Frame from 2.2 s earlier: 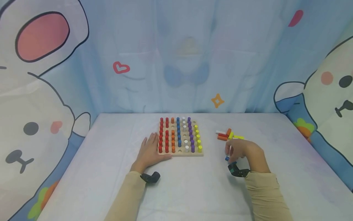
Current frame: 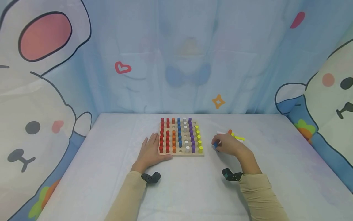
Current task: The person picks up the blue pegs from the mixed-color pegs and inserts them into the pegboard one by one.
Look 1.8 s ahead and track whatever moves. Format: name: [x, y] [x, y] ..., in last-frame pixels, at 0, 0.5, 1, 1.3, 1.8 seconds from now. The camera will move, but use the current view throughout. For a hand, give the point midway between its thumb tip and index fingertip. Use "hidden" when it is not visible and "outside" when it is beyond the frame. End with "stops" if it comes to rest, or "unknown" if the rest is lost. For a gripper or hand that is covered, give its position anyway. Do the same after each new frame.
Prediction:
blue peg: [216, 145] [214, 144] [209, 140] [198, 138] [184, 146]
right hand: [222, 146] [221, 143] [217, 139] [207, 137] [194, 144]

